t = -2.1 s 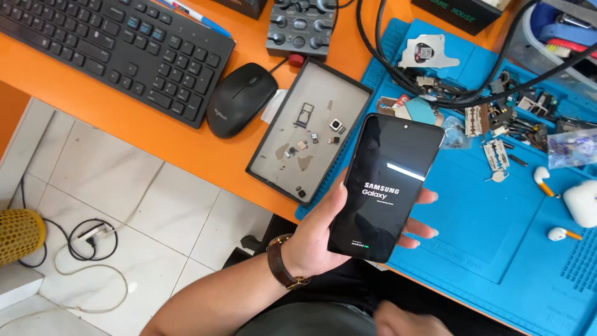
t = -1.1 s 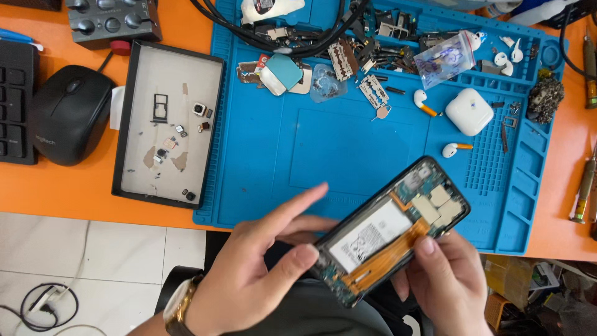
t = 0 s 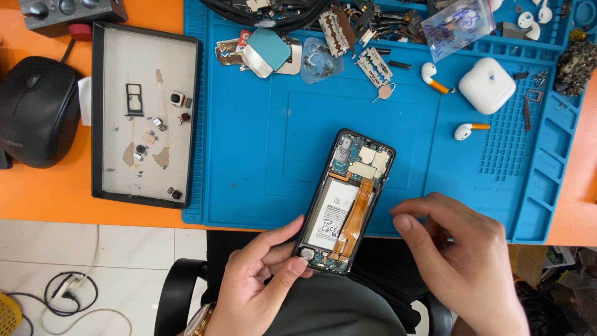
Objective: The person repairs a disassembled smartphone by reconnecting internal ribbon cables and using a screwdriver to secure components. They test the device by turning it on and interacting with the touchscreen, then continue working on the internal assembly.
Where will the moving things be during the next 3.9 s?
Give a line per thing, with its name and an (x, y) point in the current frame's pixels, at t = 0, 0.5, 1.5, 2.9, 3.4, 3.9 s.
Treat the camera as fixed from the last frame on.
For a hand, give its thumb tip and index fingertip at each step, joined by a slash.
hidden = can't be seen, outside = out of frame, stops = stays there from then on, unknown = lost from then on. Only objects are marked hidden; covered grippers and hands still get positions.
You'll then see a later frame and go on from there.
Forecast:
Samsung smartphone with open back: (345, 202) (330, 198) (340, 190) (342, 188) (342, 188) (312, 162)
left hand: (303, 270)/(304, 225) (281, 255)/(271, 219) (345, 248)/(357, 194) (342, 229)/(365, 205) (337, 231)/(367, 203) (290, 200)/(297, 177)
right hand: (401, 219)/(393, 221) (568, 196)/(555, 189) (548, 185)/(547, 175) (390, 198)/(386, 201) (402, 210)/(397, 206) (426, 211)/(419, 209)

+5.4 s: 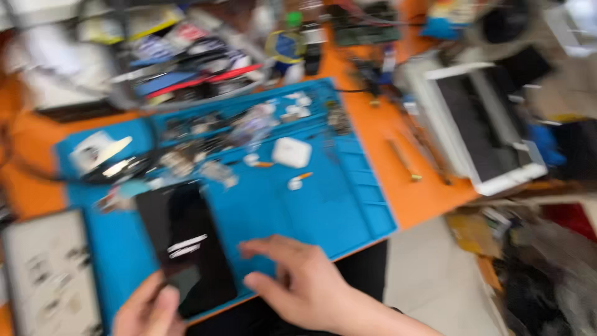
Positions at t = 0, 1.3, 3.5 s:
Samsung smartphone with open back: (187, 248) (267, 231) (227, 236)
blue electric rotary tool with thin metal tip: (547, 147) hidden (518, 304)
left hand: (174, 294)/(179, 268) (164, 302)/(140, 268) unknown
right hand: (250, 281)/(243, 253) (286, 254)/(286, 239) outside/(497, 323)

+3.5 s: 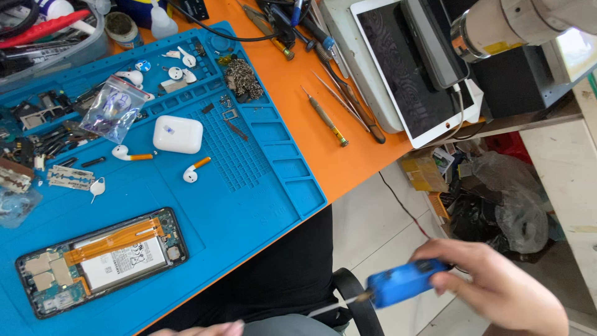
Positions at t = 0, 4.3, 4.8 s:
blue electric rotary tool with thin metal tip: (406, 283) hidden (177, 265)

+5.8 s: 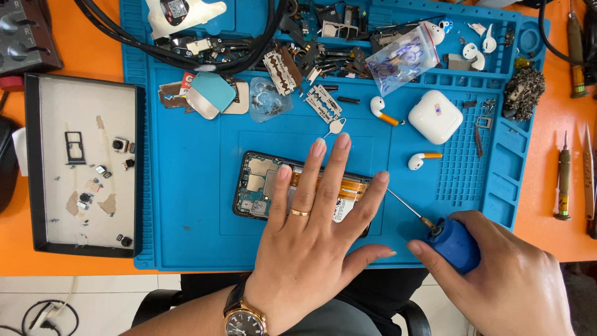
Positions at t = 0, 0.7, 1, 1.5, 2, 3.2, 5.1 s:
blue electric rotary tool with thin metal tip: (458, 246) (463, 238) (463, 237) (481, 247) (469, 244) (448, 214) hidden
left hand: (398, 255)/(383, 178) (390, 261)/(375, 189) (390, 262)/(374, 178) (391, 255)/(377, 175) (384, 246)/(377, 183) (393, 262)/(366, 195) (257, 302)/(312, 307)
right hand: (415, 251)/(457, 237) (418, 247)/(469, 250) (420, 244)/(466, 245) (437, 251)/(463, 232) (423, 256)/(458, 226) (406, 234)/(434, 209) unknown

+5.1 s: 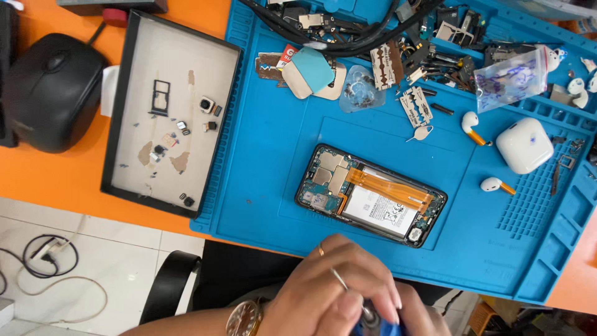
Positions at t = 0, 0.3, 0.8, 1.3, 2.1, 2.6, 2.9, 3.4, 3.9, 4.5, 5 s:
Samsung smartphone with open back: (370, 196) (370, 196) (370, 196) (370, 196) (370, 196) (370, 196) (370, 196) (370, 196) (400, 209) (535, 218) (511, 217)
blue electric rotary tool with thin metal tip: hidden (348, 328) outside (358, 310) (334, 322) (570, 321) outside outside stops
left hand: (352, 301)/(392, 316) (303, 309)/(333, 329) (118, 300)/(223, 271) (296, 314)/(350, 305) (254, 288)/(309, 307) outside/(293, 320) outside (345, 297)/(361, 288) (339, 290)/(352, 286) (344, 305)/(355, 298) outside/(465, 297)

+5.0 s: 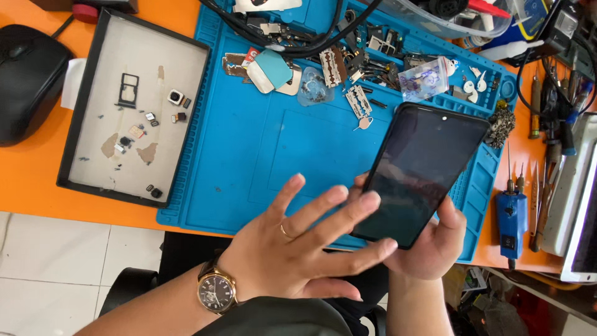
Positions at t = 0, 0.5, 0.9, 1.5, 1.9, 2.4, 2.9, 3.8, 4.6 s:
Samsung smartphone with open back: (420, 175) (419, 178) (419, 175) (430, 179) (422, 179) (408, 187) (407, 184) (400, 178) (405, 176)
left hand: (366, 302)/(391, 236) (370, 299)/(391, 228) (365, 293)/(385, 224) (367, 284)/(384, 217) (368, 286)/(390, 227) (359, 280)/(377, 199) (365, 282)/(380, 202) (368, 303)/(399, 248) (373, 298)/(403, 255)
right hand: (449, 205)/(383, 175) (463, 203)/(370, 181) (457, 193)/(361, 183) (470, 198)/(373, 185) (464, 195)/(376, 171) (450, 203)/(393, 160) (449, 199)/(393, 156) (447, 194)/(395, 157) (449, 188)/(394, 155)

